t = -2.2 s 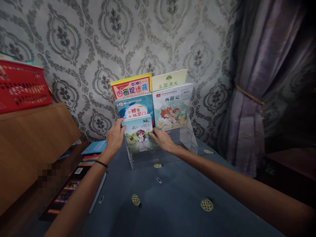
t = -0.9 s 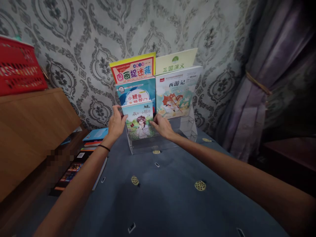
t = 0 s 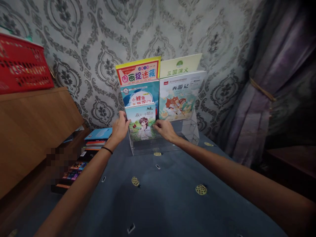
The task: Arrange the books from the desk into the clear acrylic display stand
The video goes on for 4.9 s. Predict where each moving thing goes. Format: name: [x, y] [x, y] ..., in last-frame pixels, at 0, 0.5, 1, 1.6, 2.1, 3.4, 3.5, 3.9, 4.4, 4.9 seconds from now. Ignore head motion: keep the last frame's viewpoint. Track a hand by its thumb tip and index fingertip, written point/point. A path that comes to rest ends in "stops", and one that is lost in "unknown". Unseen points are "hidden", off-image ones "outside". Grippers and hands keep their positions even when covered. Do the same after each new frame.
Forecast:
gray notebook: hidden hidden hidden hidden [90, 168] [86, 162] [87, 161] [85, 158] [98, 180] [119, 196]
black book with colorful pictures: [73, 171] [73, 171] [73, 171] [72, 171] [64, 180] [46, 196] stops
left hand: [129, 121]/[127, 117] [128, 123]/[126, 117] [118, 129]/[119, 123] [95, 175]/[86, 160] [64, 199]/[78, 173] [84, 189]/[85, 174] [86, 185]/[85, 175] [71, 174]/[75, 174] [77, 178]/[83, 180] [92, 164]/[96, 164]
right hand: [154, 126]/[155, 129] [153, 128]/[154, 130] [154, 129]/[154, 130] [154, 130]/[154, 130] [156, 133]/[157, 134] [87, 175]/[87, 179] [86, 175]/[87, 178] [87, 176]/[88, 177] [111, 165]/[117, 158] [132, 192]/[139, 192]

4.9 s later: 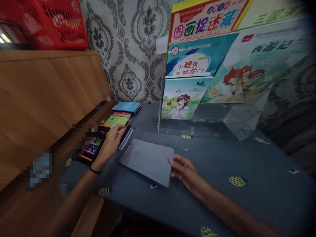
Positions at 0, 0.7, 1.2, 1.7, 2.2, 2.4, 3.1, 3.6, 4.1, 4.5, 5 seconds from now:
gray notebook: [148, 161] [137, 166] [142, 182] [148, 171] [141, 176] [140, 173] [139, 172] [137, 175] [141, 172] [150, 159] [151, 147]
left hand: [125, 129]/[127, 130] [125, 166]/[130, 156] [127, 166]/[129, 157] [131, 158]/[139, 151] [127, 164]/[128, 155] [128, 163]/[127, 153] [122, 161]/[125, 154] [124, 165]/[126, 156] [133, 159]/[130, 148] [141, 140]/[140, 136] unknown
right hand: [164, 161]/[168, 163] [112, 193]/[108, 214] [125, 158]/[129, 144] [139, 155]/[139, 144] [138, 157]/[140, 144] [138, 175]/[141, 155] [122, 218]/[110, 202] [141, 188]/[139, 167] [148, 175]/[150, 154] [160, 145]/[161, 133] [166, 155]/[165, 142]

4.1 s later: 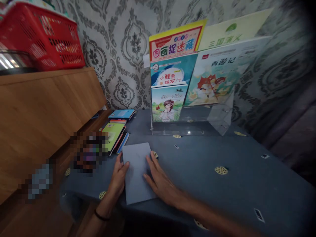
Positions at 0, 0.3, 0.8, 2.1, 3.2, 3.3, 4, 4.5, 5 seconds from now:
gray notebook: [139, 172] [146, 159] [146, 148] [151, 139] [172, 97] [171, 97] [168, 101] [167, 102] [168, 103]
left hand: [129, 160]/[127, 152] [135, 142]/[135, 139] unknown
right hand: [145, 173]/[146, 155] [152, 145]/[153, 135] [158, 153]/[157, 142] [168, 142]/[164, 143] [184, 102]/[183, 103] [183, 102]/[184, 104] [181, 107]/[183, 108] [181, 103]/[184, 107] [181, 105]/[179, 105]

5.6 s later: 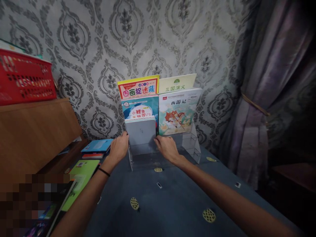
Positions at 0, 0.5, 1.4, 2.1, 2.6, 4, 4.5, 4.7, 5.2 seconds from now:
small picture book with girl on cover: [140, 119] [140, 119] [140, 119] [140, 119] [140, 119] [140, 119] [140, 119] [140, 119] [144, 144]
gray notebook: [142, 136] [141, 136] [142, 138] [142, 136] [142, 139] [142, 138] [142, 137] [142, 136] [132, 123]
left hand: [128, 136]/[127, 137] [128, 136]/[126, 137] [126, 133]/[125, 130] [127, 134]/[125, 128] [127, 132]/[126, 125] [131, 138]/[133, 135] [131, 137]/[134, 132] [132, 137]/[133, 129] [119, 126]/[119, 123]
right hand: [155, 139]/[157, 143] [156, 140]/[157, 142] [159, 130]/[156, 127] [157, 131]/[155, 131] [156, 131]/[155, 128] [154, 133]/[155, 121] [152, 136]/[153, 136] [152, 137]/[153, 137] [154, 136]/[150, 134]

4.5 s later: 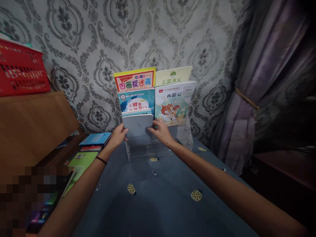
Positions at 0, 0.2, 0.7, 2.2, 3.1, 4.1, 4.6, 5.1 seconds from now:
small picture book with girl on cover: [137, 113] [137, 113] [140, 135] [138, 128] [139, 127] [140, 128] [139, 131] [139, 131]
gray notebook: [139, 129] [139, 128] [128, 116] [115, 165] [117, 167] [117, 167] [118, 168] hidden
lime green book: [80, 167] [80, 167] [80, 167] [80, 167] [81, 167] [74, 168] [76, 170] [76, 170]
left hand: [129, 130]/[131, 125] [129, 129]/[130, 122] [116, 119]/[116, 116] [103, 156]/[104, 156] [89, 167]/[84, 167] [83, 182]/[84, 165] [117, 167]/[114, 158] unknown
right hand: [148, 128]/[149, 128] [149, 129]/[149, 129] [150, 129]/[147, 126] [149, 129]/[147, 126] [148, 133]/[146, 127] [148, 135]/[146, 129] [149, 137]/[146, 132] [133, 162]/[131, 156]

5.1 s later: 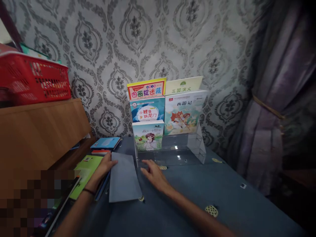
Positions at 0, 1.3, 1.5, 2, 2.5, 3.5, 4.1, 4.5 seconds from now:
gray notebook: hidden [213, 127] [199, 127] [185, 120] [171, 122] hidden hidden hidden
right hand: [142, 168]/[140, 162] [231, 134]/[228, 143] [216, 131]/[209, 134] [200, 120]/[204, 127] [177, 122]/[180, 126] [164, 137]/[162, 141] [159, 139]/[160, 140] [159, 136]/[161, 141]

